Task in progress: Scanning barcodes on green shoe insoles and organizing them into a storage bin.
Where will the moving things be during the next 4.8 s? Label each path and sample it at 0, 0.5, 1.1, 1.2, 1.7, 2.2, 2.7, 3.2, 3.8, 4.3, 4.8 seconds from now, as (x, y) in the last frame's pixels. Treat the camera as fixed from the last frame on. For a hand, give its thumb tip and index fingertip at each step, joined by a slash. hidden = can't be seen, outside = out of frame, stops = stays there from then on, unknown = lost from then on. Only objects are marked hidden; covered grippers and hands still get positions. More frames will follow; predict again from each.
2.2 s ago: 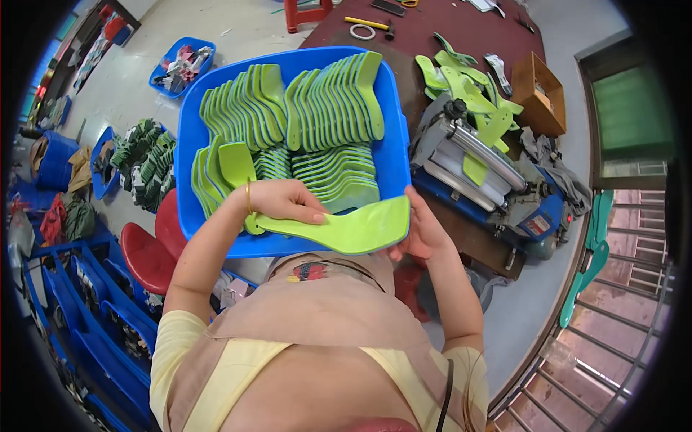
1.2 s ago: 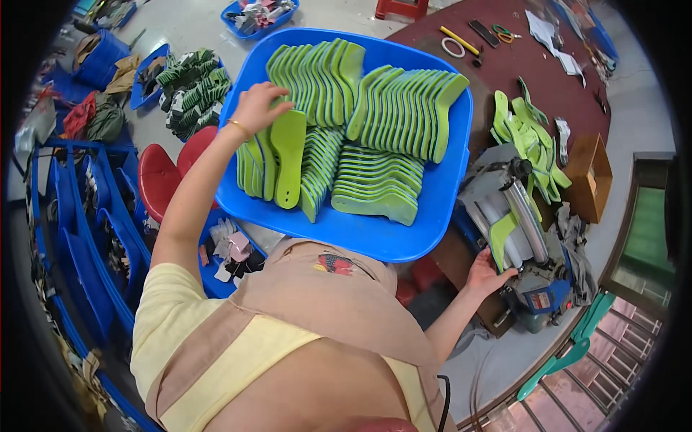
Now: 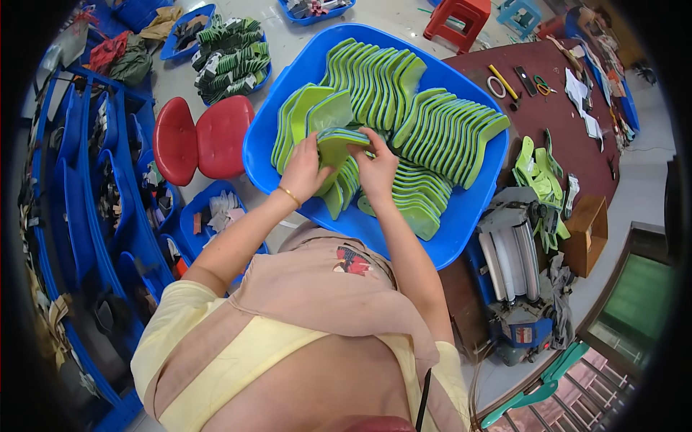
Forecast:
green insole: (336, 154) (343, 131) (339, 137) (339, 136) (403, 189) (438, 233) (466, 255) (514, 298) (567, 240) stops
green insole: hidden hidden hidden hidden (395, 202) (416, 222) (425, 238) (395, 201) (399, 213) (466, 254) (490, 274)
left hand: (329, 162)/(316, 131) (339, 144)/(327, 114) (321, 187)/(342, 156) (320, 186)/(340, 154) (334, 198)/(380, 170) (440, 173)/(438, 172) (446, 200)/(453, 195) (404, 145)/(420, 151) (404, 152)/(424, 155) (352, 108)/(354, 77) (289, 110)/(298, 88)
right hand: (352, 147)/(360, 130) (340, 197)/(350, 176) (341, 196)/(349, 175) (341, 196)/(349, 175) (475, 193)/(462, 165) (394, 263)/(419, 246) (407, 290)/(409, 265) (469, 314)/(479, 308) (460, 260)/(476, 253) (457, 287)/(450, 280) (471, 296)/(468, 294)

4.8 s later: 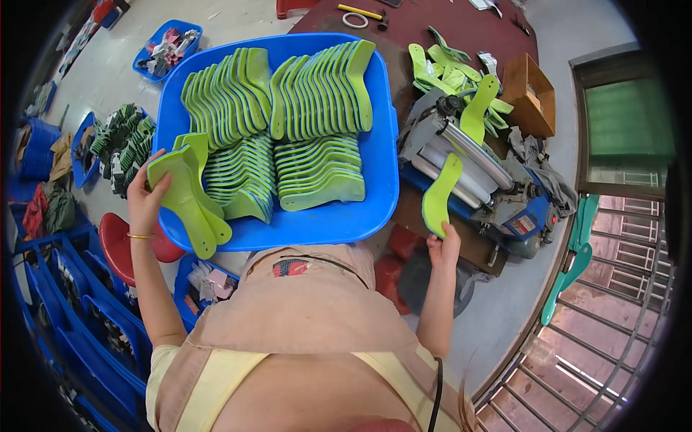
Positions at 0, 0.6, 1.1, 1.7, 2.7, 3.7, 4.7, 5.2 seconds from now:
green insole: (441, 194) (477, 110) (477, 110) (477, 110) hidden hidden hidden hidden
green insole: (186, 200) (313, 111) (333, 186) (384, 182) (456, 167) hidden hidden hidden
green insole: (202, 207) (317, 109) (309, 191) (305, 176) (318, 173) hidden (306, 179) (306, 179)
small stack of green insoles: (195, 151) (195, 151) (195, 151) (195, 151) (195, 151) (195, 151) (195, 151) (198, 168)
loose bunch of green insoles: hidden hidden hidden hidden (476, 96) (477, 97) (500, 59) (495, 58)
left hand: (166, 177)/(163, 154) (271, 136)/(249, 98) (325, 187)/(333, 159) (320, 178)/(320, 150) (325, 154)/(311, 135) (456, 90)/(436, 64) (452, 47)/(444, 45) (185, 173)/(187, 172)
right hand: (444, 222)/(439, 222) (388, 196)/(338, 194) (331, 215)/(351, 170) (410, 223)/(412, 221) (466, 190)/(459, 196) (492, 94)/(495, 93) (505, 58)/(506, 52) (441, 27)/(435, 19)

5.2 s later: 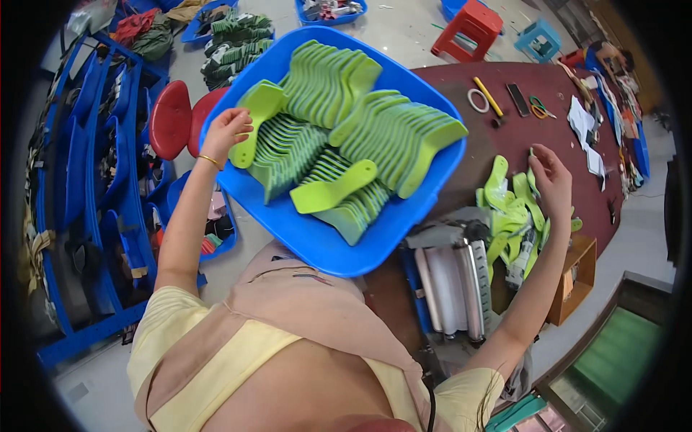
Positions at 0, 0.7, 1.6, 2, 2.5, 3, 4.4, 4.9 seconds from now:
green insole with handwritten label: hidden hidden (334, 76) (334, 76) (378, 117) (383, 122) stops
stack of green insoles: (341, 89) (341, 89) (339, 99) (319, 86) (254, 76) (213, 59) (359, 277) (298, 164)
left hand: (245, 111)/(248, 111) (246, 117)/(242, 93) (376, 79)/(372, 59) (322, 76)/(322, 57) (247, 70)/(236, 46) (215, 84)/(203, 60) (365, 229)/(381, 235) (295, 117)/(303, 127)
right hand: (532, 159)/(535, 147) (277, 144)/(281, 129) (312, 242)/(324, 232) (331, 208)/(339, 200) (365, 139)/(379, 136) (343, 152)/(344, 145) unknown

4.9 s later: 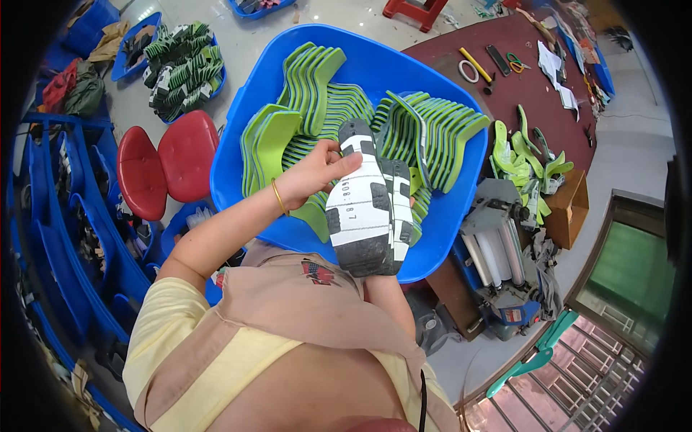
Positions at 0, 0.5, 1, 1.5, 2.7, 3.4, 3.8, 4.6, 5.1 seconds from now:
green insole with handwritten label: (414, 127) (414, 127) (414, 127) (414, 127) (414, 127) (414, 127) (414, 127) (406, 114) (400, 106)
stack of green insoles: (369, 202) (361, 191) (352, 192) (352, 200) (355, 205) (354, 200) (354, 203) (360, 155) (354, 95)
left hand: (361, 156)/(346, 154) (343, 135)/(350, 160) (334, 143)/(338, 163) (333, 154)/(330, 168) (337, 167)/(330, 171) (336, 163)/(330, 168) (332, 161)/(331, 170) (317, 126)/(334, 132) (327, 113)/(334, 120)

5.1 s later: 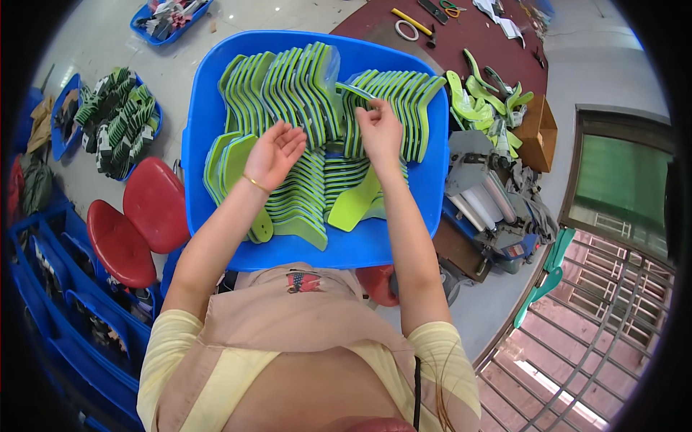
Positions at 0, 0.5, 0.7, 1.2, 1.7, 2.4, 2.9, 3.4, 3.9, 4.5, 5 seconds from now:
green insole: (357, 202) (357, 202) (357, 202) (357, 202) (357, 202) (324, 174) (366, 186) (389, 185) (409, 190) (448, 215) (463, 216)
green insole with handwritten label: (355, 94) (430, 144) (450, 220) (447, 235) (455, 230) (471, 234) (475, 225) (475, 236) (486, 219) (514, 188) hidden
left hand: (282, 124)/(291, 129) (332, 181)/(335, 185) (361, 192)/(364, 198) (411, 218)/(417, 225) (426, 225)/(431, 211) (351, 164)/(324, 142) (380, 181)/(396, 149) (412, 168)/(422, 152) (434, 170)/(442, 167) (467, 212)/(456, 184) (384, 219)/(378, 217)
right hand: (360, 110)/(370, 104) (420, 160)/(413, 150) (422, 197)/(419, 180) (424, 212)/(427, 195) (432, 211)/(439, 186) (468, 255)/(466, 250) (467, 243)/(465, 236) (454, 252)/(449, 241) (471, 228)/(464, 222) (450, 249)/(447, 242) (463, 236)/(459, 235)

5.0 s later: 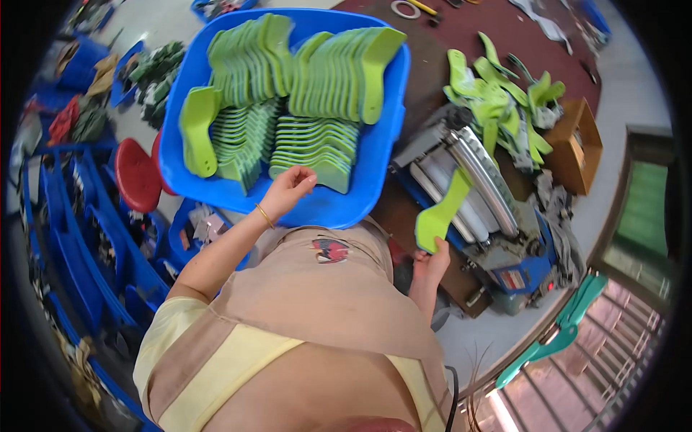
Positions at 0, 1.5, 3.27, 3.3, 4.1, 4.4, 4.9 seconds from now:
small stack of green insoles: (200, 130) (190, 186) (333, 187) (334, 183) (277, 194) (285, 190) (308, 185)
green insole: hidden hidden hidden hidden (300, 191) (449, 272) (447, 207)
left hand: (314, 178)/(315, 178) (183, 216)/(182, 211) (244, 168)/(303, 137) (241, 159)/(300, 130) (270, 188)/(274, 137) (275, 183)/(284, 133) (300, 178)/(302, 128)
right hand: (438, 236)/(434, 234) (339, 172)/(340, 169) (352, 205)/(321, 185) (347, 205)/(318, 187) (302, 258)/(303, 220) (432, 325)/(427, 266) (419, 218)/(442, 223)

